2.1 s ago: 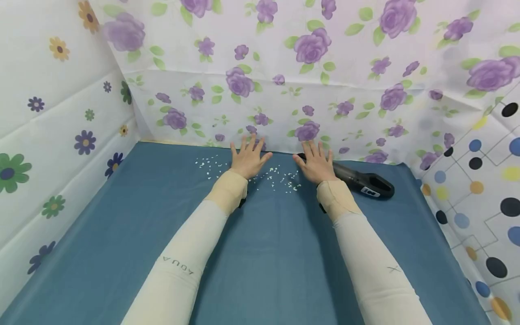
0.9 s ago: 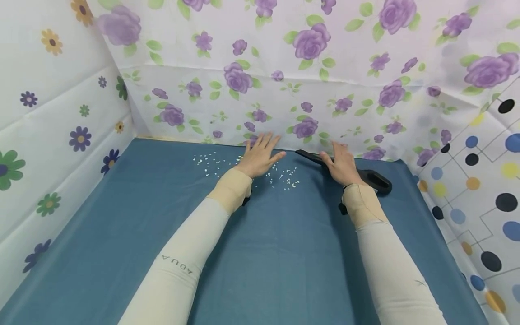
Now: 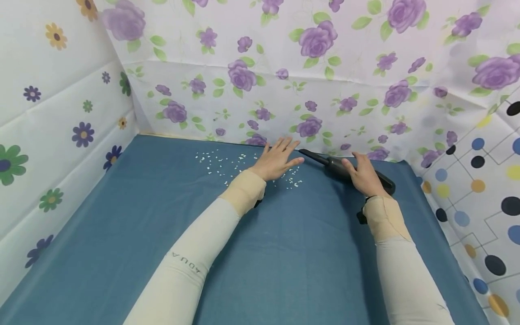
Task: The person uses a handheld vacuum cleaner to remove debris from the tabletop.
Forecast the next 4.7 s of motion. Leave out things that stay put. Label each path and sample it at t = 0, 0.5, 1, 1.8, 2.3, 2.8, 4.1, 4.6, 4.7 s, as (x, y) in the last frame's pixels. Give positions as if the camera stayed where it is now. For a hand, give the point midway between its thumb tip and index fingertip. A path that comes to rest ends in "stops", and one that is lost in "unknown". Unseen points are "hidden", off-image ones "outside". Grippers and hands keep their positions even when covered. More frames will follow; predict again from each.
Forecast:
right hand: (343, 155) (351, 157) (358, 159) (367, 172) (365, 178) (361, 183) (360, 189) stops

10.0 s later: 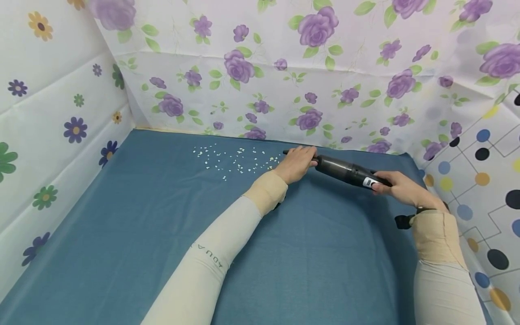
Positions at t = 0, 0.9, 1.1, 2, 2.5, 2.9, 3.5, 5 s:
black handheld vacuum cleaner: (344, 171) (343, 171) (342, 170) (341, 170) (340, 170) (337, 168) (321, 161) (273, 150)
left hand: (312, 162) (312, 162) (311, 162) (309, 161) (309, 161) (307, 159) (290, 153) (246, 145)
right hand: (363, 185) (363, 183) (362, 183) (361, 183) (360, 183) (358, 182) (341, 173) (297, 163)

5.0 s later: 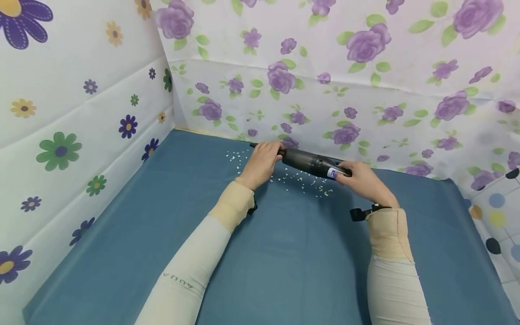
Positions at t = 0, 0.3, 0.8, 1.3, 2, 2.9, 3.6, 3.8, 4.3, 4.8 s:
black handheld vacuum cleaner: (307, 162) (305, 161) (303, 161) (296, 160) (291, 161) (289, 163) (284, 162) stops
left hand: (280, 153) (277, 153) (275, 152) (269, 152) (267, 154) (264, 157) (261, 159) stops
right hand: (332, 177) (329, 177) (325, 174) (318, 173) (311, 171) (308, 171) (303, 171) stops

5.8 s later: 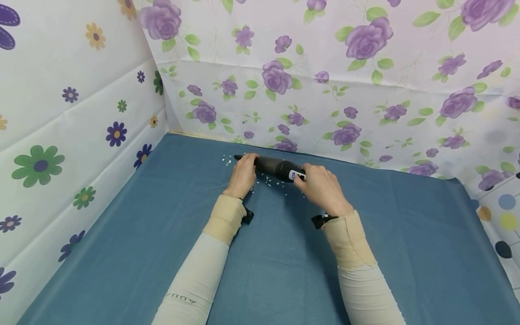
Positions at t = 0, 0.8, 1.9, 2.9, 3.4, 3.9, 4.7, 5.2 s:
black handheld vacuum cleaner: (277, 168) (280, 170) (278, 169) (278, 168) (277, 167) (275, 164) (273, 159) (271, 158)
right hand: (294, 175) (295, 176) (293, 175) (293, 172) (291, 171) (289, 167) (289, 159) (286, 159)

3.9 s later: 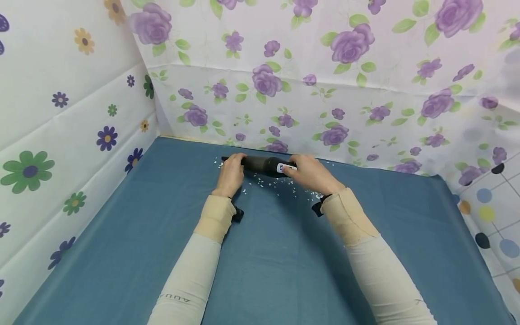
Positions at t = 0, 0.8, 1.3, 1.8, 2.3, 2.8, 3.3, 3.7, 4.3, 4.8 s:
right hand: (280, 168) (280, 159) (277, 160) (276, 158) (276, 158) (278, 156) (279, 158) (281, 155) (285, 155) (288, 156)

